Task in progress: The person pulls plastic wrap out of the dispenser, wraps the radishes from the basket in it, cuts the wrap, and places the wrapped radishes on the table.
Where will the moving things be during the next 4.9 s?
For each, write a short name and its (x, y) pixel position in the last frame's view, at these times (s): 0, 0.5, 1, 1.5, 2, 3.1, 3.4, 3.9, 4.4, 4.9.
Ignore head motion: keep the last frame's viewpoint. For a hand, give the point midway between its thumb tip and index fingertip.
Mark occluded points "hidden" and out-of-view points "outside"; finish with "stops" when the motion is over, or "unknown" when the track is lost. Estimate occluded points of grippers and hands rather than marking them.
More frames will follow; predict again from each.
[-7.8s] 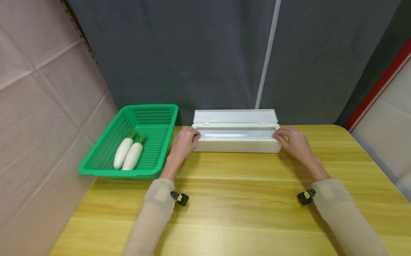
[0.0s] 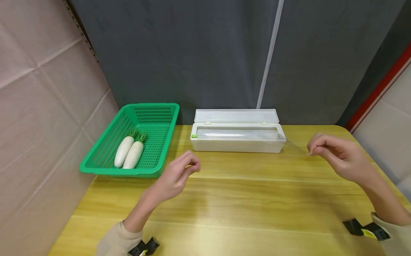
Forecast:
clear plastic wrap sheet: (246, 148) (245, 160) (242, 171) (239, 173) stops
left hand: (198, 170) (199, 183) (197, 194) (199, 199) (200, 200) (199, 204) (199, 203) (194, 192) (185, 176) (170, 159)
right hand: (314, 155) (308, 174) (294, 195) (283, 199) stops

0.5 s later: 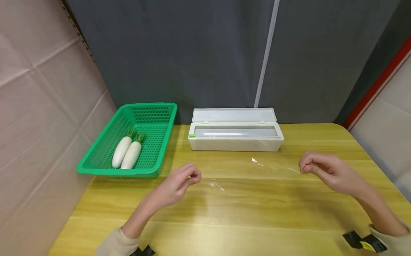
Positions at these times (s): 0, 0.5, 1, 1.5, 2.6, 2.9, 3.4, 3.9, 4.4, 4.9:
clear plastic wrap sheet: (243, 159) (240, 170) (237, 172) stops
left hand: (198, 183) (195, 194) (197, 199) (198, 200) (198, 203) (197, 202) (192, 192) (184, 176) (168, 159) (151, 148)
right hand: (305, 172) (291, 193) (281, 197) stops

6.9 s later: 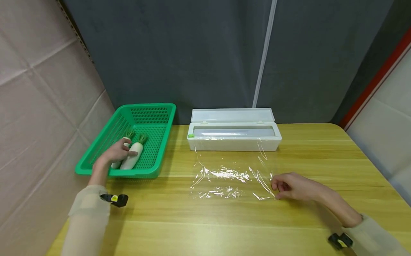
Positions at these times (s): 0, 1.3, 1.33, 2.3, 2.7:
white radish with green top: (132, 155) (134, 146) (134, 146) (152, 139) (161, 142)
left hand: (131, 147) (135, 141) (135, 140) (152, 133) (162, 136)

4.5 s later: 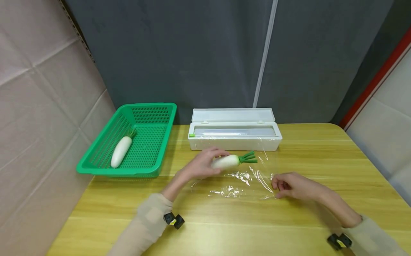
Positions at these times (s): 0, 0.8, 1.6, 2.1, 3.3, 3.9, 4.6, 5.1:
white radish with green top: (223, 163) (234, 166) (233, 166) (233, 169) stops
left hand: (226, 164) (239, 167) (238, 167) (235, 168) (217, 172) (201, 182) (196, 198) (195, 192)

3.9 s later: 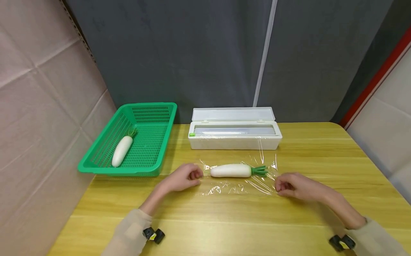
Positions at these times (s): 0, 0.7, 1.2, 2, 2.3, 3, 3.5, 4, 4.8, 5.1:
white radish with green top: (233, 171) (233, 171) (233, 171) (233, 171) (233, 170) (232, 167) (233, 165) (233, 162) (232, 158) (232, 158)
clear plastic wrap sheet: (235, 169) (236, 169) (236, 168) (236, 165) (236, 162) (235, 159) (235, 157) (235, 156) stops
left hand: (201, 181) (196, 197) (195, 191) (195, 186) (195, 176) (195, 160) (197, 155) stops
right hand: (280, 194) (279, 191) (279, 188) (280, 185) (281, 177) (277, 165) (274, 159) stops

